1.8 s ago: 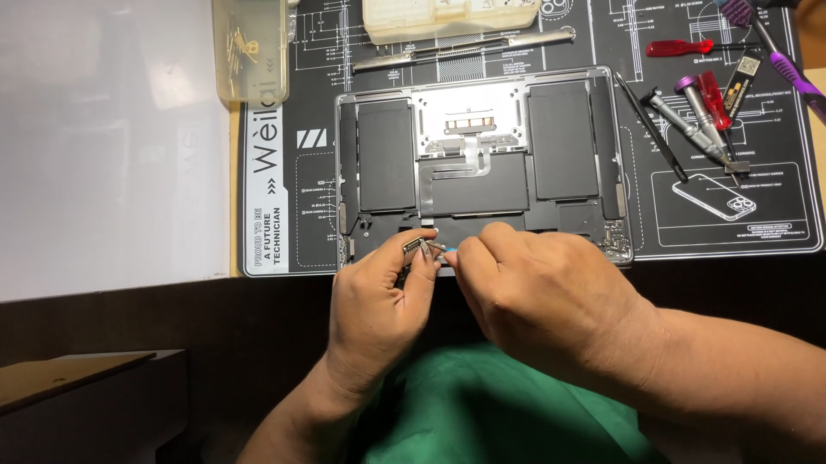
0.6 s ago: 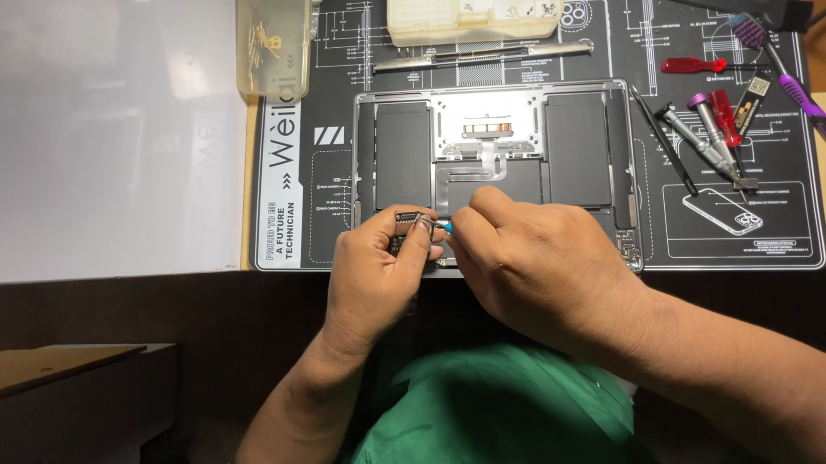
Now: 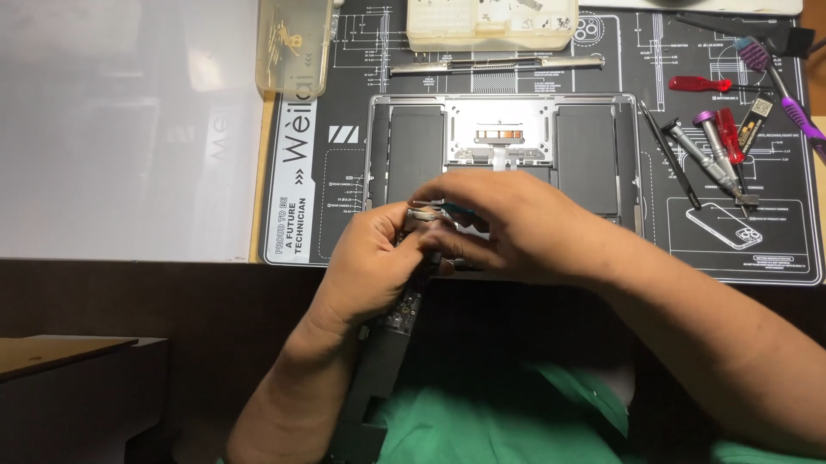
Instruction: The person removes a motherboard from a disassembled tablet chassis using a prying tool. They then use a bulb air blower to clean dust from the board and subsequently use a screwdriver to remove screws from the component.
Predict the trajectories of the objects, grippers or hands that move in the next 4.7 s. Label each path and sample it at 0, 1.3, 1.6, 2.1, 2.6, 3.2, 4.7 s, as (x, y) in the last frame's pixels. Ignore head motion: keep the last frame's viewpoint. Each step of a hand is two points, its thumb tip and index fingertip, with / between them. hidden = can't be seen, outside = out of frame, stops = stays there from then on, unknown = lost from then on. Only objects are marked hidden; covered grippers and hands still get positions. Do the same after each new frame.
black motherboard: (391, 333) (344, 332) (193, 364) (424, 237) (461, 216) (500, 199) (475, 125)
blue-handled screwdriver: (458, 211) (545, 99) (442, 212) (530, 234) (571, 228) (619, 199) (747, 171)
left hand: (444, 217)/(442, 248) (363, 230)/(377, 223) (170, 256)/(194, 242) (373, 127)/(386, 118) (368, 124)/(380, 103) (430, 178)/(400, 117) (416, 168)/(415, 117)
right hand: (430, 236)/(423, 207) (507, 102)/(505, 120) (420, 239)/(407, 224) (501, 237)/(477, 219) (535, 246)/(519, 236) (568, 251)/(562, 205) (731, 179)/(748, 145)

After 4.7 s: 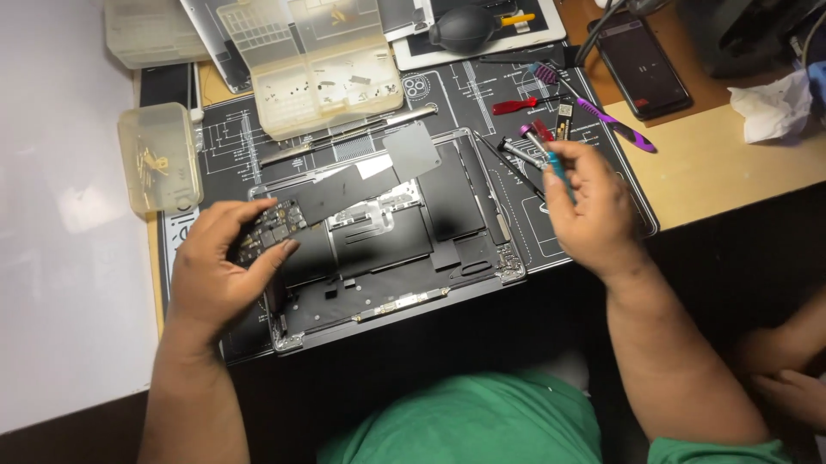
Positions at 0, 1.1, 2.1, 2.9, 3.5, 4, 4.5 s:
black motherboard: (333, 193) (362, 187) (389, 173) (386, 176) (412, 249) (359, 334) (329, 339)
blue-handled screwdriver: (558, 168) (530, 161) (528, 163) (537, 163) (457, 267) (422, 318) (379, 346)
left hand: (291, 245)/(276, 203) (312, 207)/(320, 193) (322, 187)/(327, 182) (324, 190)/(321, 187) (402, 330)/(387, 339) (370, 324)/(386, 278) (332, 328)/(340, 287)
right hand: (549, 177)/(550, 148) (518, 162)/(522, 151) (516, 165)/(521, 156) (525, 157)/(529, 149) (422, 279)/(424, 292) (390, 343)/(380, 341) (376, 362)/(362, 341)

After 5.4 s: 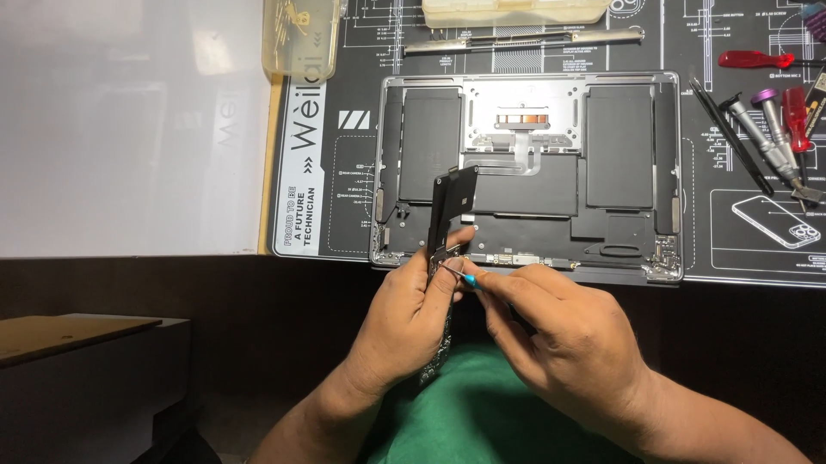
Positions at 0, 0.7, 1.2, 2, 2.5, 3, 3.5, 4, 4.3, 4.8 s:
black motherboard: (443, 271) (453, 255) (452, 255) (454, 256) (428, 275) (432, 274) (447, 284) (454, 284) stops
blue-handled screwdriver: (474, 281) (486, 282) (490, 275) (495, 282) (699, 162) (721, 154) stops
small red screwdriver: (761, 59) (761, 59) (761, 59) (761, 59) (761, 59) (761, 59) (751, 21) (727, 171) (632, 207) (799, 81)
left hand: (455, 263)/(474, 231) (463, 264)/(471, 221) (458, 263)/(470, 220) (455, 272)/(471, 222) (442, 256)/(473, 263) (439, 254)/(474, 263) (458, 259)/(490, 248) (465, 250)/(492, 227) (467, 247)/(495, 247) (469, 249)/(494, 224)
right hand: (486, 296)/(465, 263) (492, 300)/(482, 278) (492, 289)/(506, 288) (486, 296)/(511, 294) (692, 170)/(686, 143) outside/(825, 88) (751, 33)/(754, 19) (760, 167)/(765, 132) (644, 237)/(672, 234) (776, 67)/(795, 77)

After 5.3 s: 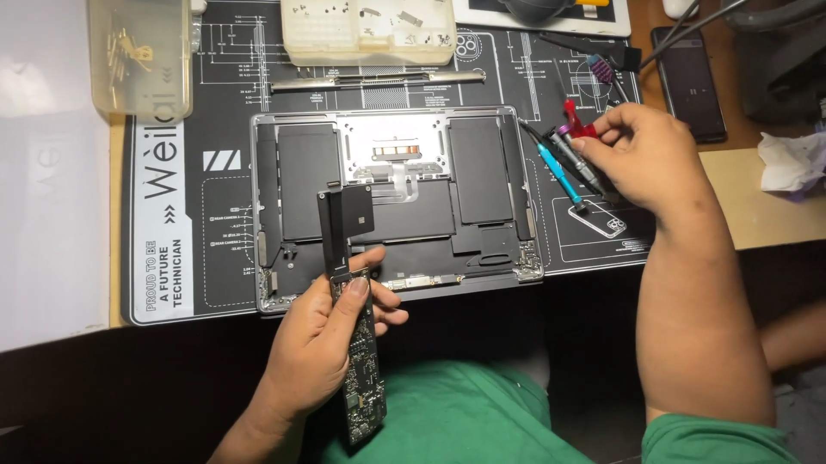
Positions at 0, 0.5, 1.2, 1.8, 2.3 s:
translucent red-handled screwdriver: (591, 131) (710, 95) (692, 114) (714, 101) (626, 261)
right hand: (575, 143)/(590, 141) (695, 79)/(703, 83) (659, 121)/(663, 119) (689, 115)/(689, 124) (572, 228)/(569, 219)

